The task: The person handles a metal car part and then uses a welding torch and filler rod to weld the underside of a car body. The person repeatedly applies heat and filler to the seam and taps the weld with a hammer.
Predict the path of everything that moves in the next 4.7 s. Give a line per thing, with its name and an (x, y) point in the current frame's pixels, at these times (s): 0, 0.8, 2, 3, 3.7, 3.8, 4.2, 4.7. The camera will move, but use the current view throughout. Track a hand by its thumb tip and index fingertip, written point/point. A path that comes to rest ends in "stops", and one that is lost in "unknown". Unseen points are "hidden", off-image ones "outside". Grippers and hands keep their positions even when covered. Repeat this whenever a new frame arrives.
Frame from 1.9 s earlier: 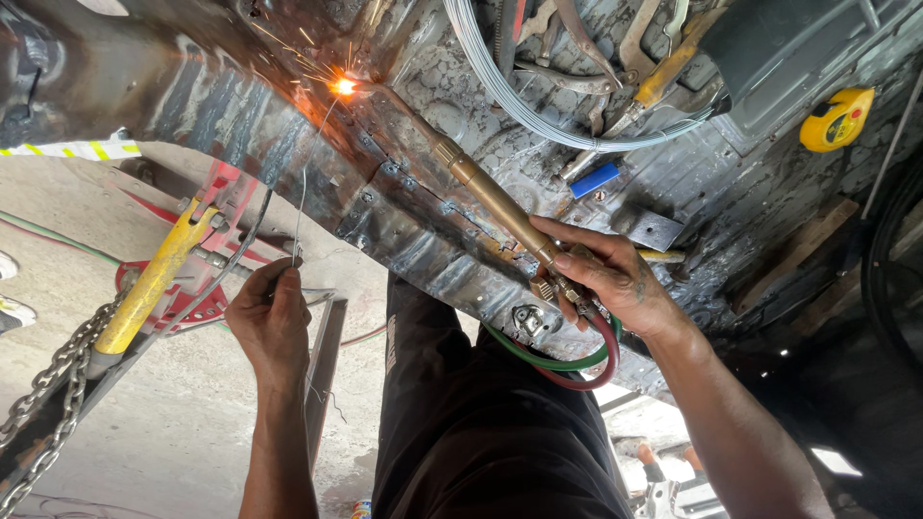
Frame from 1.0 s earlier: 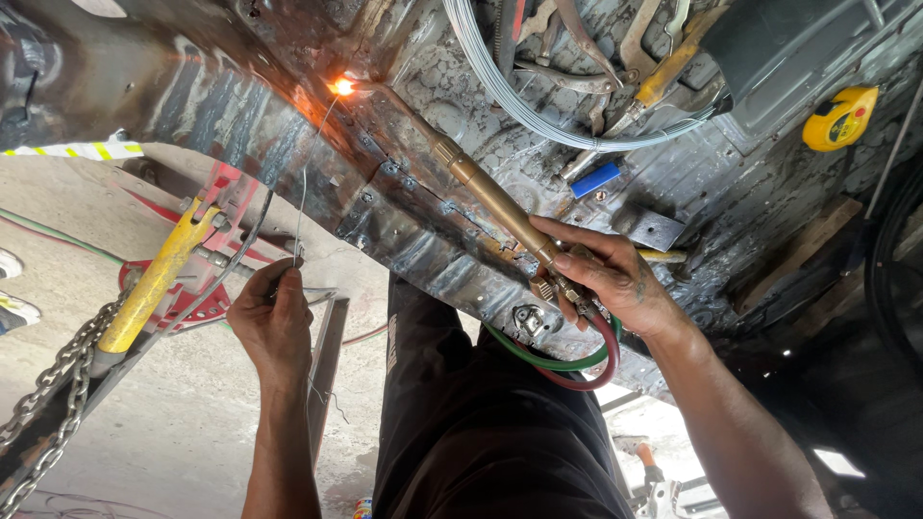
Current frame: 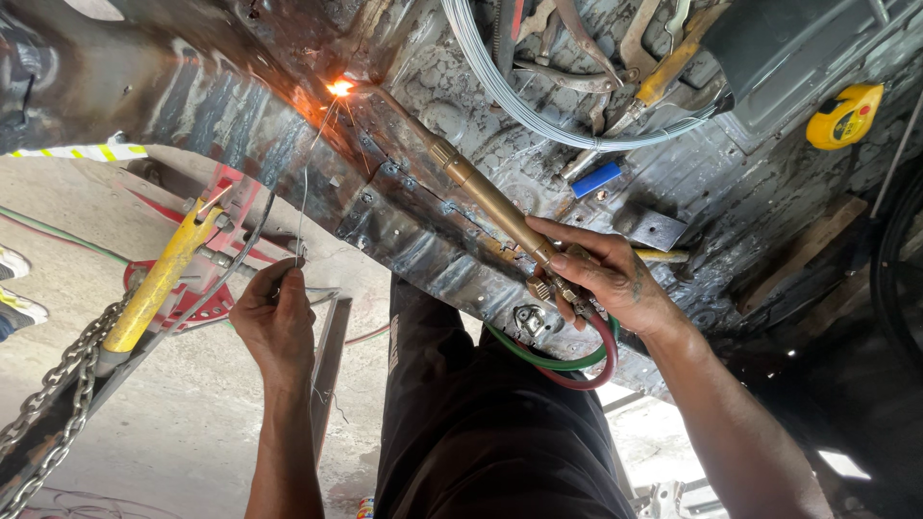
brass gas welding torch with hoses: (487, 196) (487, 195) (476, 238) (237, 363) (229, 352) (232, 359) (246, 365) (247, 358)
thin wire filler rod: (304, 195) (304, 195) (294, 213) hidden (260, 285) (264, 286) (277, 295) (281, 288)
yellow-handled hammer: (658, 255) (658, 255) (658, 255) (623, 261) (458, 226) (426, 174) (387, 109) (395, 96)
left hand: (295, 271)/(300, 263) (296, 269)/(301, 261) (291, 301)/(288, 287) (199, 369)/(251, 360) (246, 360)/(284, 352) (251, 367)/(287, 359) (267, 373)/(296, 364) (271, 366)/(299, 357)
right hand: (554, 261)/(531, 224) (553, 258)/(531, 222) (558, 338)/(539, 291) (637, 239)/(633, 244) (485, 230)/(490, 204) (456, 190)/(459, 155) (424, 137)/(418, 94) (424, 133)/(418, 87)

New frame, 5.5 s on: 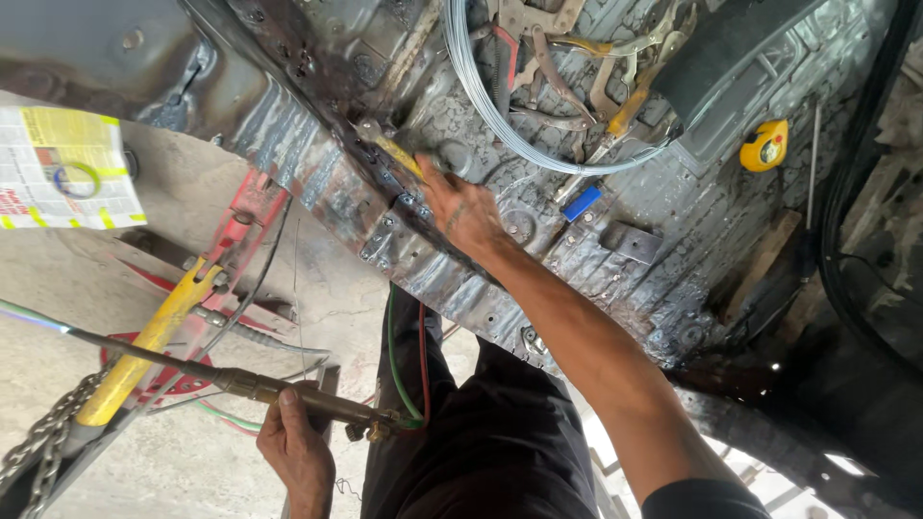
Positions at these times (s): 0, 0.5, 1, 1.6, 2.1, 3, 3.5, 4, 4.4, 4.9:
brass gas welding torch with hoses: (263, 388) (251, 410) (248, 424) (484, 362) outside (881, 253) (881, 257) (789, 457) outside outside
thin wire filler rod: (297, 303) (277, 313) (287, 333) (318, 316) (349, 298) (375, 236) (352, 250) (257, 374) (224, 383) (195, 386)
yellow-handled hammer: (407, 160) (469, 175) (530, 211) stops
left hand: (283, 397)/(310, 390) (269, 409)/(300, 399) (280, 425)/(309, 407) (361, 390)/(383, 370) (330, 343)/(339, 314) (382, 260)/(395, 250) (308, 313)/(322, 297) (197, 454)/(212, 432) (138, 458)/(154, 439) (129, 450)/(149, 435)
right hand: (419, 181)/(412, 137) (481, 191)/(473, 150) (457, 370)/(419, 321) (528, 480)/(524, 418) outside (844, 471)/(831, 403) outside/(921, 372) outside outside outside

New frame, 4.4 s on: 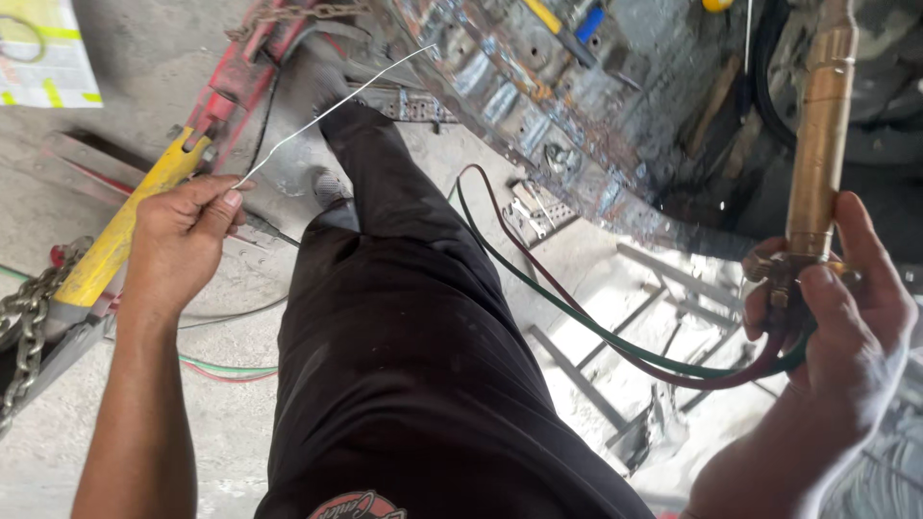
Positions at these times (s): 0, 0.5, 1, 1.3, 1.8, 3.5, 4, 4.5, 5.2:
brass gas welding torch with hoses: (821, 144) (873, 159) (821, 193) (915, 197) (852, 42) hidden hidden hidden outside
thin wire filler rod: (320, 117) (293, 115) (307, 162) (359, 70) outside hidden hidden hidden outside
small dark metal piece: hidden hidden hidden hidden hidden hidden (507, 198) (480, 245) (688, 63)
left hand: (236, 192)/(248, 179) (227, 183)/(242, 175) (271, 210)/(285, 205) (285, 160)/(300, 158) (387, 99)/(396, 83) unknown
right hand: (815, 271)/(839, 214) (867, 317)/(898, 249) (837, 346)/(863, 273) (865, 361)/(884, 289) (854, 182)/(894, 92) (531, 189)/(536, 185) (521, 190)/(515, 191) (481, 241)/(472, 247) (676, 64)/(696, 58)

